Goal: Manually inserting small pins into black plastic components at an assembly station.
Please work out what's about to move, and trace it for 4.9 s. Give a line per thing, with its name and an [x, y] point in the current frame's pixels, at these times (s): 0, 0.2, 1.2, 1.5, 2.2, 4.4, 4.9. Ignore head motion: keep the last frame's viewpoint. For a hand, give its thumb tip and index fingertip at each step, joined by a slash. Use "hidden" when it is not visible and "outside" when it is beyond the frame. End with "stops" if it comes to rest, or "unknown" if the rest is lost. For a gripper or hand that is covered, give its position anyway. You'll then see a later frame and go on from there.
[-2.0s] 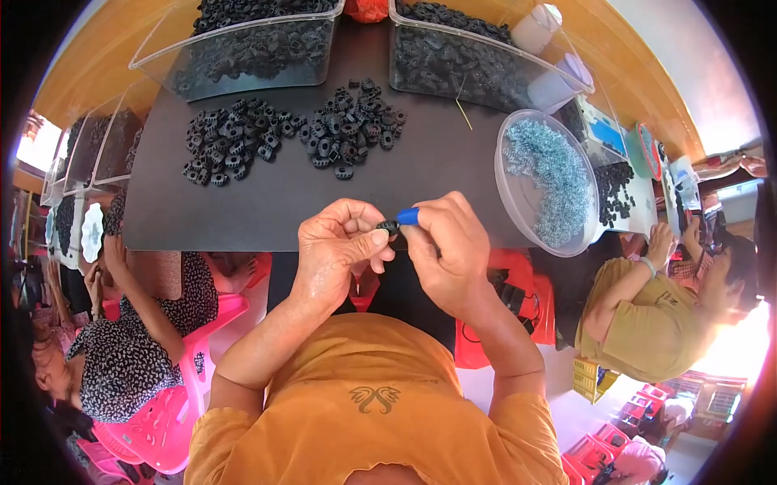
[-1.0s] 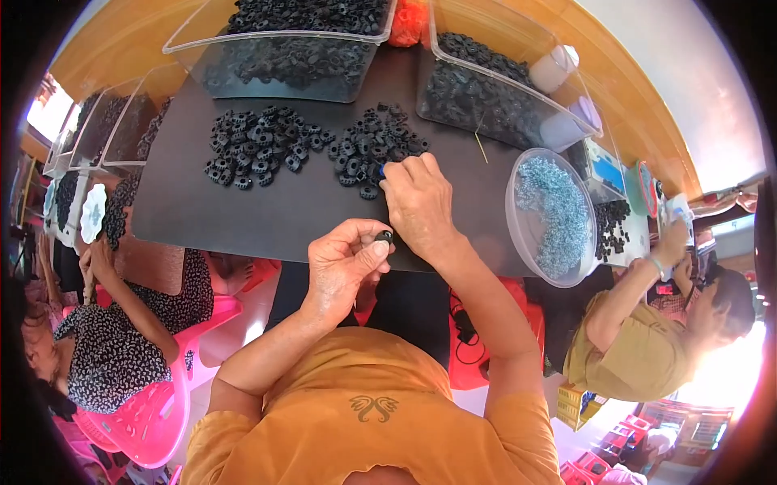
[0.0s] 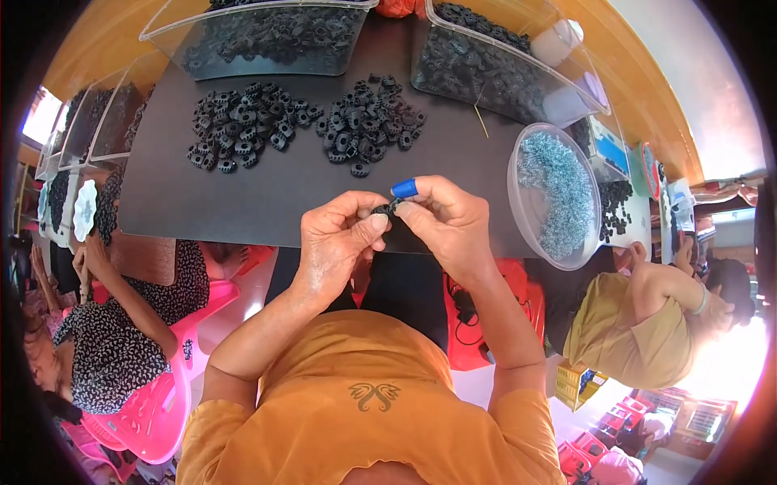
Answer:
right hand: [404, 205]/[400, 192] [402, 207]/[402, 195] [403, 217]/[416, 212] [405, 216]/[416, 212] [433, 193]/[430, 186] [507, 212]/[508, 206] [541, 188]/[546, 181]

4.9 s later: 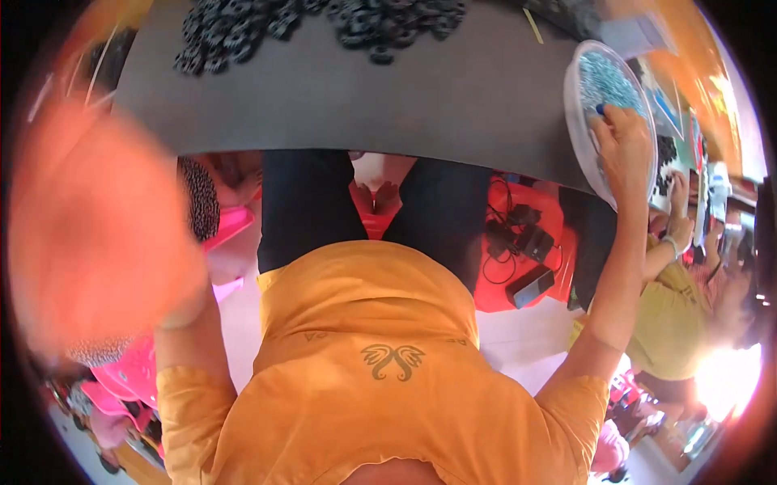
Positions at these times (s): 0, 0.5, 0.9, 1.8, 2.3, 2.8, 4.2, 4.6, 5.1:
small black plastic component: hidden hidden hidden hidden [418, 81] [428, 82] [418, 102] [410, 99] [406, 95]
tiny metal spring pin: hidden hidden hidden [463, 112] [451, 96] [445, 78] hidden hidden hidden
left hand: [475, 136]/[521, 125] [404, 51]/[402, 38] [343, 70]/[358, 41] [393, 89]/[402, 65] [410, 85]/[431, 62] [426, 86]/[436, 62] [420, 103]/[416, 96] [410, 102]/[407, 92] [406, 96]/[404, 87]
right hand: [601, 117]/[607, 111] [604, 114]/[612, 110] [609, 122]/[616, 114] [477, 122]/[483, 109] [464, 104]/[471, 92] [455, 88]/[462, 76] [490, 68]/[494, 54] [423, 54]/[418, 36] [427, 65]/[435, 57]

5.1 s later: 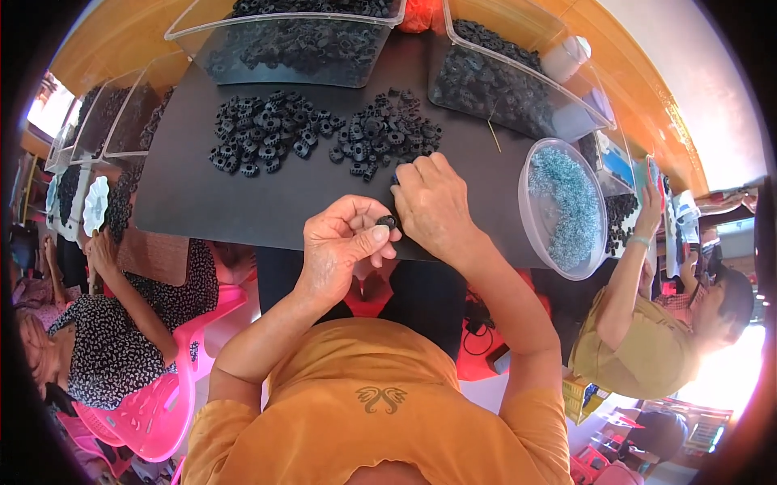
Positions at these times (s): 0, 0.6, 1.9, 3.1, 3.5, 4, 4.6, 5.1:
right hand: [401, 191]/[406, 186] [414, 203]/[412, 196] [407, 217]/[401, 200] [407, 205]/[409, 198] [408, 206]/[407, 204] [407, 201]/[403, 199] [410, 204]/[408, 196] [402, 202]/[400, 201]

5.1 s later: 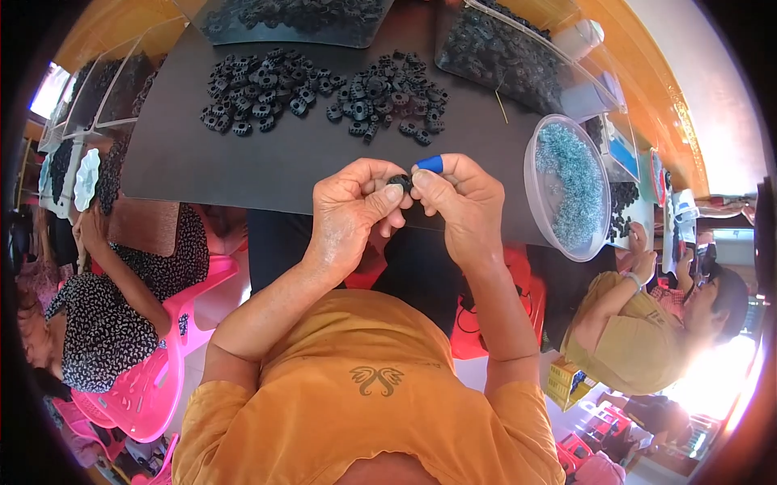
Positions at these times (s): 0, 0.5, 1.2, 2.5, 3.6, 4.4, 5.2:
small black plastic component: [399, 183] [396, 191] [398, 194] [397, 199] [394, 180] hidden hidden
left hand: [400, 187]/[403, 177] [397, 193]/[401, 183] [401, 197]/[402, 189] [397, 206]/[403, 196] [384, 188]/[395, 176] [384, 176]/[394, 168] [399, 192]/[404, 181]
right hand: [420, 174]/[417, 172] [420, 188]/[416, 181] [424, 195]/[434, 197] [418, 208]/[434, 213] [405, 193]/[420, 203] [438, 177]/[434, 176] [449, 173]/[439, 167]

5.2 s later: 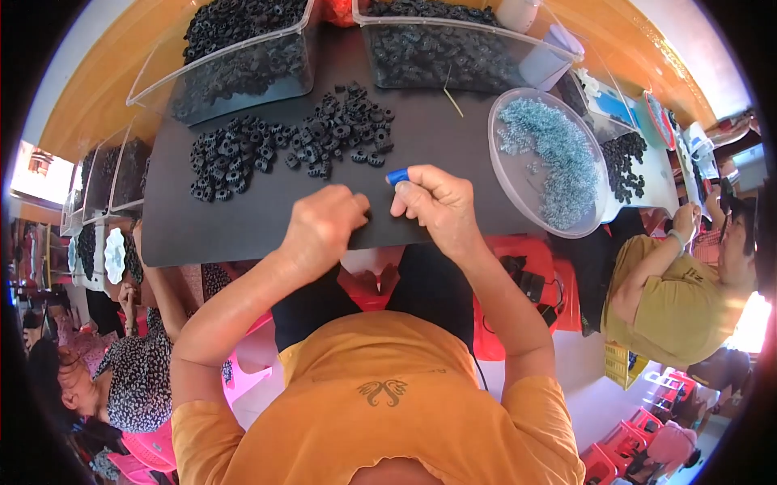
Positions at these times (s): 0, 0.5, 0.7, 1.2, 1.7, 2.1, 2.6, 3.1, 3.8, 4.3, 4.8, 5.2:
left hand: [359, 219]/[360, 209] [370, 212]/[374, 190] [371, 212]/[376, 191] [373, 210]/[379, 188] [322, 208]/[317, 185] [305, 185]/[302, 162] [341, 183]/[335, 173] [367, 206]/[359, 187] [376, 204]/[369, 195] [369, 198]/[365, 195] [365, 195]/[365, 196] [361, 191]/[365, 192]
right hand: [400, 189]/[391, 185] [393, 205]/[386, 201] [393, 199]/[389, 202] [391, 201]/[391, 213] [472, 77]/[471, 102] [489, 33]/[499, 33] [543, 135]/[546, 135] [528, 165]/[534, 153] [534, 175]/[536, 163] [525, 172]/[531, 163] [522, 163]/[526, 152] [521, 160]/[524, 149]

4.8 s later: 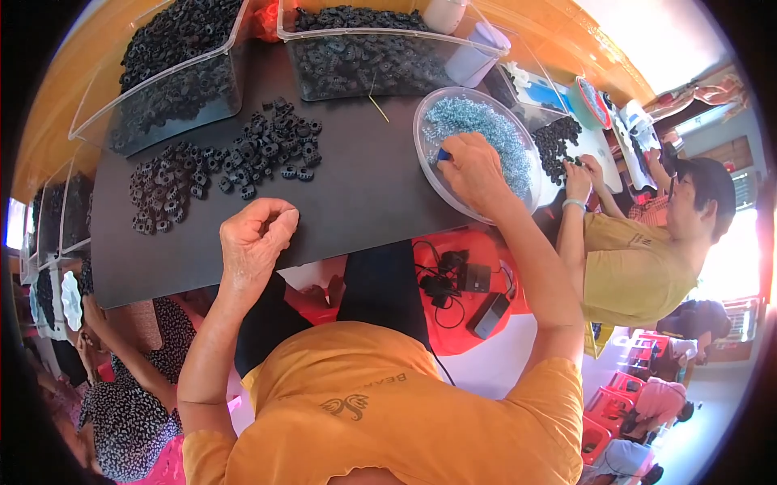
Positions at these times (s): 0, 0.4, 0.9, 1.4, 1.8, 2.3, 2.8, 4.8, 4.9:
small black plastic component: hidden hidden hidden hidden hidden [294, 222] [295, 218] [250, 232] [249, 231]
tiny metal spring pin: hidden hidden hidden hidden hidden [325, 200] [313, 212] hidden hidden
left hand: [291, 214]/[291, 215] [287, 211]/[290, 211] [288, 214]/[292, 202] [288, 215]/[291, 203] [283, 217]/[287, 204] [296, 228]/[298, 215] [292, 224]/[295, 199] [255, 236]/[253, 224] [254, 237]/[252, 224]
right hand: [445, 164]/[448, 152] [443, 161]/[445, 150] [452, 155]/[459, 148] [453, 162]/[461, 159] [454, 158]/[461, 156] [341, 207]/[338, 194] [328, 215]/[325, 201] [283, 183]/[280, 176] [284, 185]/[281, 179]

